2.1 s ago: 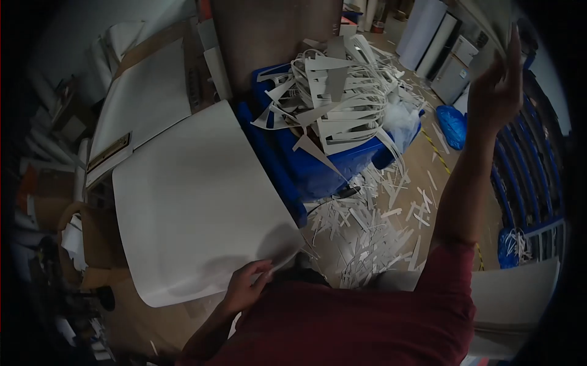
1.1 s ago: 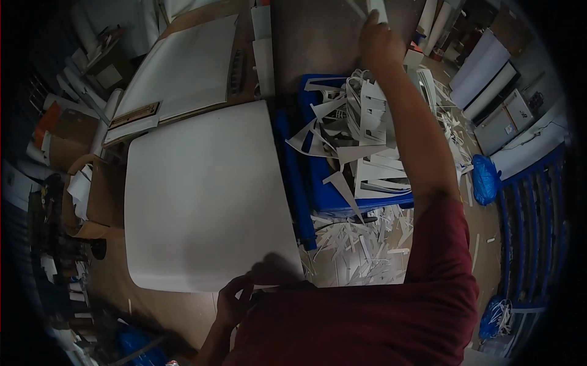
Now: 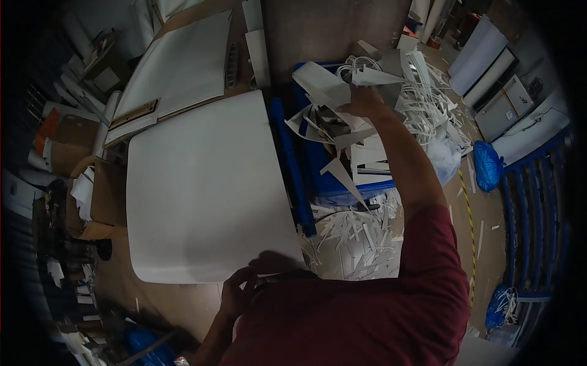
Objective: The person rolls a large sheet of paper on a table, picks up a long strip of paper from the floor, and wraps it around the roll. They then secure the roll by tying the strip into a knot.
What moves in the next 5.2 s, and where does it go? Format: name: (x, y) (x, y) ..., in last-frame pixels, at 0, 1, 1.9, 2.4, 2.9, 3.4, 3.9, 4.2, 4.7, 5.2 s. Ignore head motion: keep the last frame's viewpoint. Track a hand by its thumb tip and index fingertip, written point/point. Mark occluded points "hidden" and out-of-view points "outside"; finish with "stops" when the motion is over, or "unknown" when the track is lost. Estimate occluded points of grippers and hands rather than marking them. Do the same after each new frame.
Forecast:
wide white paper strip: (325, 87) (319, 85) (356, 147) (363, 179) (369, 145) (333, 155) (382, 182) (354, 187) (104, 281) (87, 303)
left hand: (255, 277)/(253, 269) (251, 281)/(249, 274) (330, 215)/(328, 201) (339, 112)/(343, 112) (334, 54)/(338, 53) (317, 57)/(336, 70) (385, 134)/(397, 138) (319, 122)/(362, 122) (23, 236)/(24, 220) (61, 295)/(57, 290)
right hand: (341, 113)/(354, 89) (324, 117)/(345, 100) (360, 228)/(404, 205) (373, 281)/(402, 254) (392, 265)/(398, 266) (380, 259)/(381, 255) (366, 247)/(363, 241) (370, 278)/(366, 273) (315, 323)/(320, 319) (193, 333)/(195, 324)

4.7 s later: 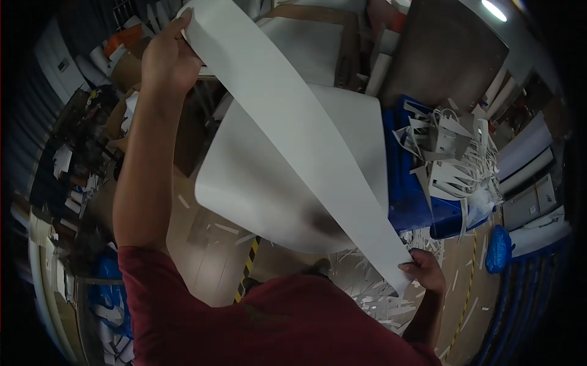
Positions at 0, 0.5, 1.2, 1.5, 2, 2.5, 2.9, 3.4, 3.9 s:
wide white paper strip: (289, 124) (121, 179) (139, 143) (139, 133) (154, 146) (208, 166) (179, 135) (183, 130) (213, 159)
left hand: (190, 12)/(196, 12) (84, 156)/(81, 150) (105, 124)/(106, 122) (123, 108)/(123, 105) (149, 89)/(156, 87) (197, 79)/(204, 77) (175, 74)/(180, 72) (181, 83)/(186, 79) (199, 77)/(206, 70)
right hand: (402, 268)/(406, 266) (303, 244)/(308, 236) (208, 164)/(213, 166) (182, 176)/(186, 177) (186, 279)/(189, 282) (255, 322)/(258, 323) (223, 277)/(225, 279) (205, 265)/(205, 264) (254, 300)/(259, 302)

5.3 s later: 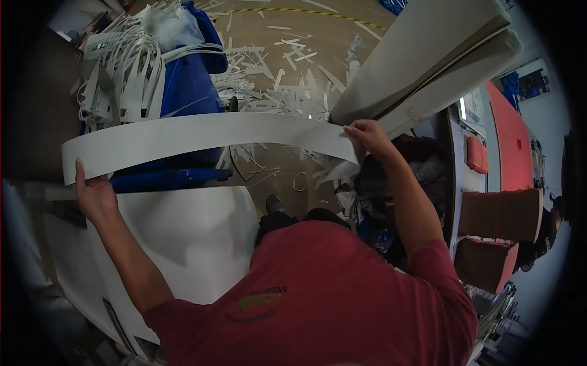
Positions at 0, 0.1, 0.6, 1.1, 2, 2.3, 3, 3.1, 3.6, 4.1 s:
wide white paper strip: (216, 130) (219, 98) outside outside outside outside (119, 4) (111, 7) (81, 29) (63, 50)
left hand: (78, 164)/(80, 157) (81, 125)/(83, 121) outside outside outside outside (100, 2)/(98, 5) (93, 5)/(91, 8) (63, 28)/(61, 32) (43, 63)/(42, 68)
right hand: (345, 128)/(346, 135) (342, 106)/(342, 115) (327, 30)/(329, 37) outside outside outside outside outside (119, 10)/(120, 9) (90, 26)/(91, 27)

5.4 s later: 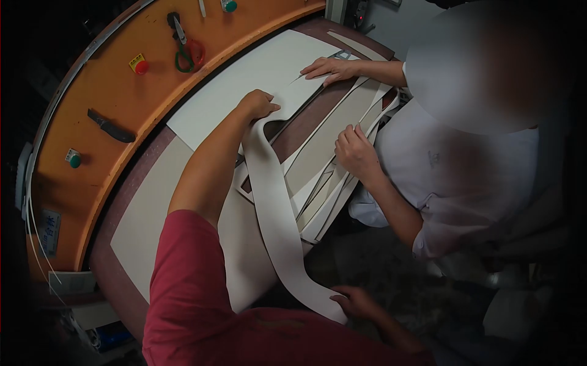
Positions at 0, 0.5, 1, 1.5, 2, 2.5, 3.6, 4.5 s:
wide white paper strip: (271, 197) (261, 232) (202, 355) outside outside outside (54, 306) (36, 243)
left hand: (279, 107)/(269, 108) (185, 263)/(192, 245) outside outside outside outside (51, 308)/(52, 307) (31, 246)/(32, 245)
right hand: (331, 299)/(332, 292) (339, 291)/(344, 283) (265, 334)/(275, 329) outside (150, 365)/(148, 360) outside (59, 304)/(55, 295) (42, 243)/(40, 235)

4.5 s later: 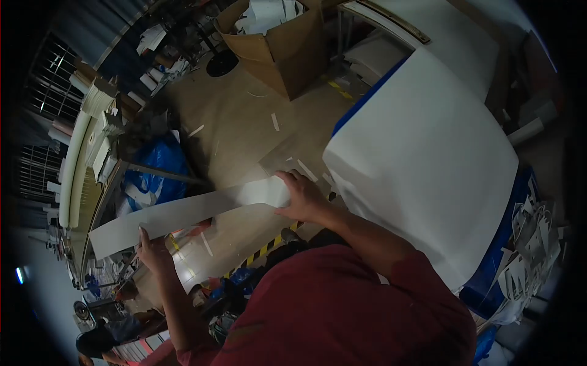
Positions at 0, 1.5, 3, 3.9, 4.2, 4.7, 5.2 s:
wide white paper strip: (188, 212) (442, 9) (475, 63) (473, 70) stops
thin white ribbon strip: hidden hidden hidden (503, 128) (502, 130) (498, 99) (497, 96)
left hand: (137, 230)/(136, 224) outside (377, 23)/(378, 28) (402, 33)/(400, 37) (416, 36)/(412, 39) (432, 41)/(430, 46) (489, 90)/(484, 93)
right hand: (279, 209)/(279, 172) (410, 6)/(430, 10) (453, 63)/(458, 69) (496, 132)/(495, 136) (501, 130)/(500, 135) (491, 92)/(489, 95) (488, 88)/(484, 86)

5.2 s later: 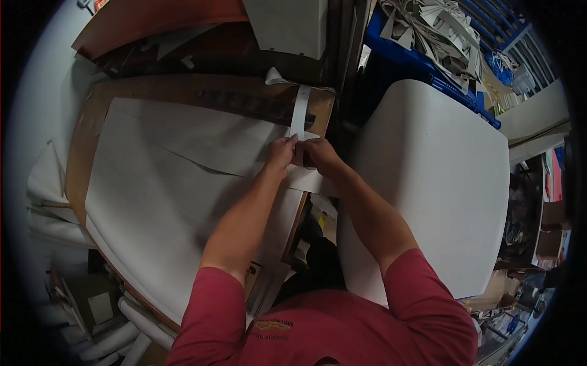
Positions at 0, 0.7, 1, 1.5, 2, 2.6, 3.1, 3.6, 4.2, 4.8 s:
thin white ribbon strip: (300, 114) (384, 104) (394, 102) (443, 123) (462, 179) (498, 258) hidden hidden outside outside
tangled pale ribbon strip: (277, 78) (280, 79) (296, 67) (286, 84) (294, 88) (288, 86) (375, 166) hidden hidden hidden
left hand: (295, 135)/(298, 142) (197, 62)/(201, 62) (194, 54)/(191, 53) (330, 130)/(336, 110) (270, 81)/(266, 81) (262, 104)/(260, 80) (354, 179)/(357, 160) (403, 364)/(407, 360) outside outside
right hand: (301, 141)/(300, 149) (518, 141)/(516, 142) (541, 179)/(538, 174) (547, 115)/(539, 100) unknown

